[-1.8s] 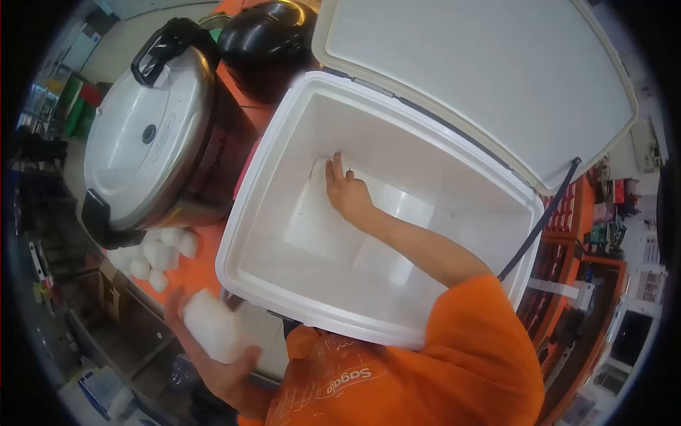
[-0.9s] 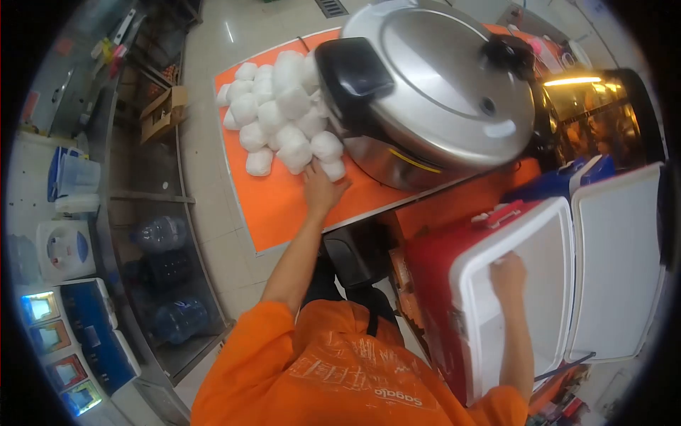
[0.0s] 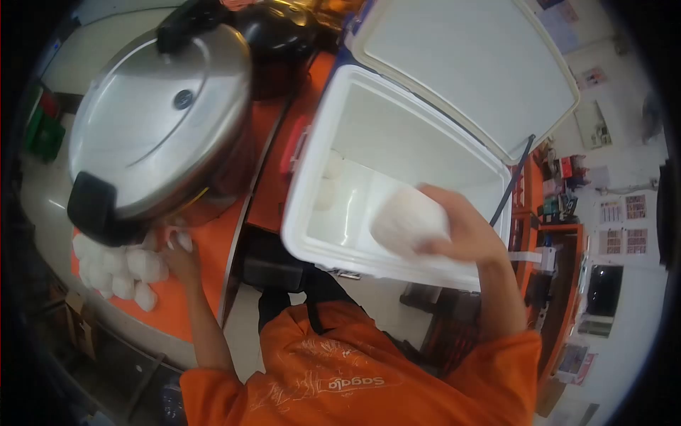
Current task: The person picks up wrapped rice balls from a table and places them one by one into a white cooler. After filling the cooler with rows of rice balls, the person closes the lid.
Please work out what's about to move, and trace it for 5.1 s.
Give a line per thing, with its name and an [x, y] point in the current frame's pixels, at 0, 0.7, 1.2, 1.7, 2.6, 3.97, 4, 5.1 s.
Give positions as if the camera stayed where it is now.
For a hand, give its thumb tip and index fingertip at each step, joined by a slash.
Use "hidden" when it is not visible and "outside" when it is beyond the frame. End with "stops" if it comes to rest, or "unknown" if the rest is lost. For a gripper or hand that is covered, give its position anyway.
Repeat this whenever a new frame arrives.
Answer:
white wrapped rice ball: [410, 224] [337, 218] [315, 217] stops
white wrapped rice ball: [181, 241] [411, 199] [357, 172] stops
white wrapped rice ball: hidden hidden hidden [147, 267] [375, 202] [347, 197] stops
left hand: [193, 240]/[172, 230] [404, 225]/[397, 170] [311, 334]/[288, 280] [158, 261]/[138, 277] [127, 226]/[119, 219] [203, 339]/[187, 329] [201, 340]/[185, 330] [142, 214]/[121, 200]
right hand: [412, 249]/[394, 210] [364, 182]/[361, 200] [358, 168]/[352, 164] [357, 146]/[362, 141] [374, 202]/[378, 192] [335, 226]/[350, 218] [337, 227]/[351, 217] [344, 359]/[322, 294]

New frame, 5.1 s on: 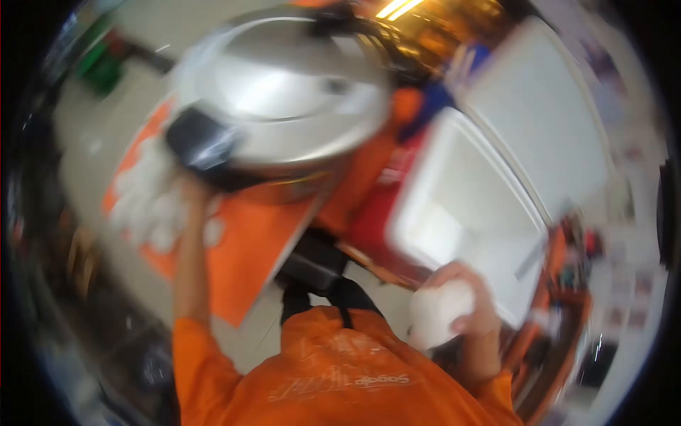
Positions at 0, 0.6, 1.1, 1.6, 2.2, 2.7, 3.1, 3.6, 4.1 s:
white wrapped rice ball: [439, 312] [441, 214] stops
white wrapped rice ball: hidden [237, 244] [456, 234] hidden hidden [432, 234] stops
white wrapped rice ball: hidden hidden hidden [211, 234] [285, 297] [445, 263] [419, 256] stops
white wrapped rice ball: hidden hidden hidden hidden hidden [213, 203] [468, 303] [458, 232] hidden
left hand: [215, 176]/[199, 153] [248, 245]/[235, 224] [504, 274]/[502, 227] [228, 232]/[202, 233] [243, 262]/[227, 231] [217, 205]/[215, 192] [471, 321]/[479, 278] [451, 375]/[473, 325] [205, 208]/[181, 216]
right hand: [448, 331]/[432, 281] [444, 217]/[443, 214] [457, 235]/[447, 223] [450, 240]/[459, 232] [283, 292]/[277, 277] [446, 262]/[446, 256] [443, 249]/[442, 248] [463, 233]/[460, 229] [474, 191]/[475, 187]

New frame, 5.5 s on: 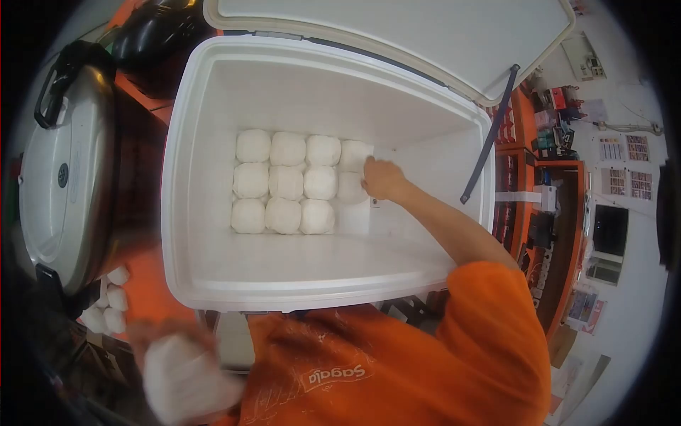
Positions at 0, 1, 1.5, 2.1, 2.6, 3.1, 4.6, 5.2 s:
white wrapped rice ball: [187, 380] hidden hidden [351, 219] stops
white wrapped rice ball: hidden [112, 324] [176, 328] [408, 172] [381, 158] stops
white wrapped rice ball: hidden [96, 322] [96, 322] [165, 325] [211, 374] [384, 192] hidden [379, 187]
white wrapped rice ball: hidden [116, 302] [116, 302] hidden hidden hidden [158, 304] [383, 213]
white wrapped rice ball: [117, 275] [117, 275] [117, 275] [117, 275] [117, 275] [117, 275] [117, 275] [178, 313]
left hand: [197, 372]/[143, 314] [117, 313]/[108, 329] [149, 343]/[120, 340] [153, 317]/[153, 318] [195, 395]/[159, 368] [302, 376]/[318, 352] [161, 323]/[146, 304] [178, 307]/[169, 300]
right hand: [363, 183]/[371, 167] [311, 174]/[329, 162] [159, 332]/[156, 314] [400, 169]/[409, 146] [374, 154]/[387, 155] [385, 197]/[382, 182] [153, 311]/[154, 289] [384, 221]/[389, 202]

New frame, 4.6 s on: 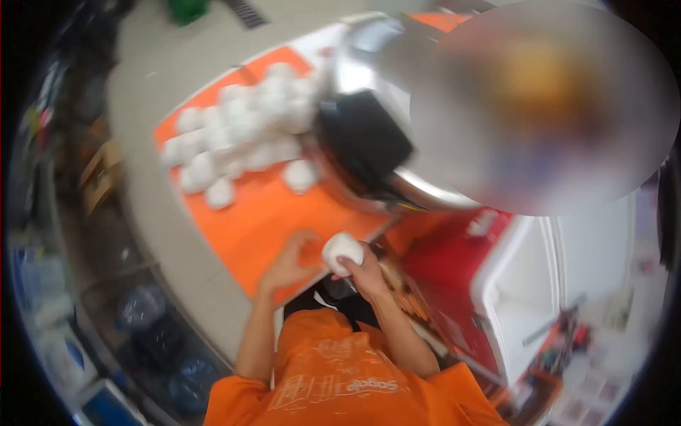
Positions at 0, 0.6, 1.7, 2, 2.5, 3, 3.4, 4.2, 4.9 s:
white wrapped rice ball: [343, 253] [482, 324] [473, 329] stops
white wrapped rice ball: [300, 176] [315, 269] [477, 238] [475, 239] hidden hidden hidden [478, 234] [478, 234]
white wrapped rice ball: [219, 193] [219, 193] [219, 193] [219, 193] [219, 193] [295, 251] [485, 340] [467, 252] [467, 253]
white wrapped rice ball: hidden hidden hidden hidden hidden hidden hidden [492, 349] [452, 271]
left hand: [324, 268]/[315, 237] [336, 269]/[319, 253] [496, 324]/[515, 287] [363, 320]/[356, 299] [288, 260]/[266, 241] [306, 270]/[291, 237] [298, 135]/[293, 100] [477, 362]/[478, 323] [385, 311]/[383, 282]
right hand: [336, 254]/[343, 239] [482, 328]/[482, 321] [478, 247]/[483, 231] [467, 252]/[482, 227] [475, 233]/[472, 215] [364, 297]/[390, 252] [485, 359]/[480, 310] [473, 262]/[472, 259] [446, 274]/[443, 253]

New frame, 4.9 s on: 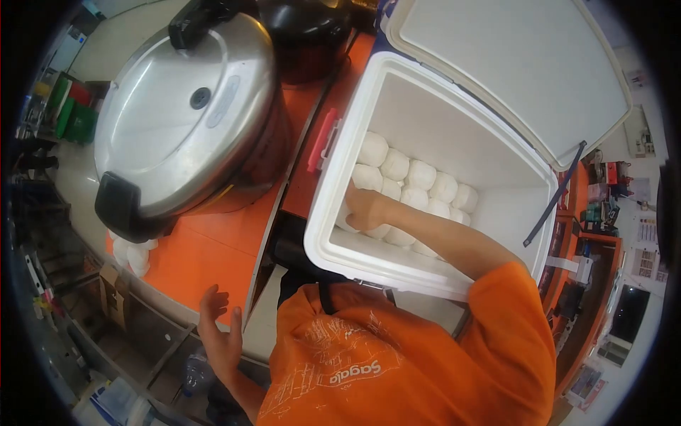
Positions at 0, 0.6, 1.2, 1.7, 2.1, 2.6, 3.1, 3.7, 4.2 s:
white wrapped rice ball: hidden hidden [147, 258] [237, 306] [412, 166] [396, 161] stops
white wrapped rice ball: hidden hidden hidden hidden hidden [303, 332] [390, 196] hidden hidden
white wrapped rice ball: [130, 274] [130, 274] [130, 274] hidden hidden hidden hidden [136, 266] [215, 286]
left hand: [241, 311]/[220, 288] [214, 307]/[200, 294] [153, 256]/[136, 257] [149, 244]/[133, 234] [133, 214]/[126, 204] [333, 376]/[328, 277] [320, 301]/[293, 240] [152, 259]/[132, 270] [187, 291]/[161, 271]
right hand: [353, 218]/[342, 195] [373, 190]/[379, 187] [280, 286]/[288, 264] [227, 325]/[222, 279] [410, 165]/[414, 158] [404, 163]/[410, 161] [395, 195]/[391, 194] [367, 181]/[376, 164] [202, 281]/[205, 273]

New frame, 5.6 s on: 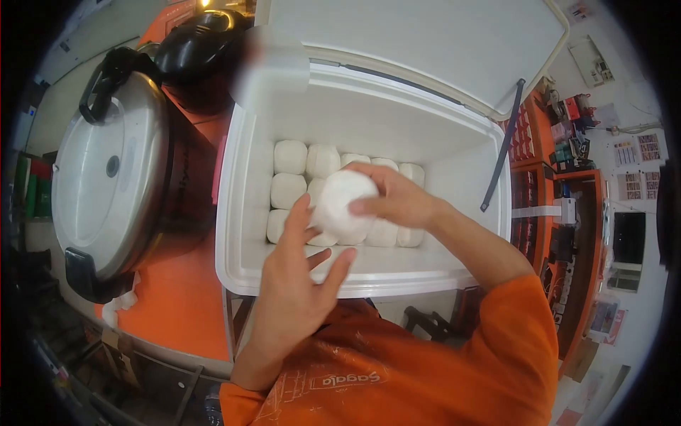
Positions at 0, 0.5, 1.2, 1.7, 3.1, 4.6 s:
white wrapped rice ball: [346, 204] [349, 167] hidden hidden [354, 165] hidden
white wrapped rice ball: [113, 298] [113, 298] [113, 298] [134, 302] [351, 199] hidden
white wrapped rice ball: hidden hidden [124, 298] [129, 323] [194, 347] hidden
white wrapped rice ball: [135, 277] [135, 277] [135, 277] [135, 277] [135, 277] [188, 303]
left hand: [347, 253]/[312, 198] [217, 353]/[200, 335] [130, 290]/[124, 304] [136, 316]/[117, 316] [179, 351]/[185, 336] [168, 319]/[170, 295]
right hand: [352, 199]/[331, 183] [359, 161]/[365, 155] [238, 193]/[249, 168] [142, 307]/[141, 287] [349, 189]/[356, 186] [179, 337]/[172, 304]

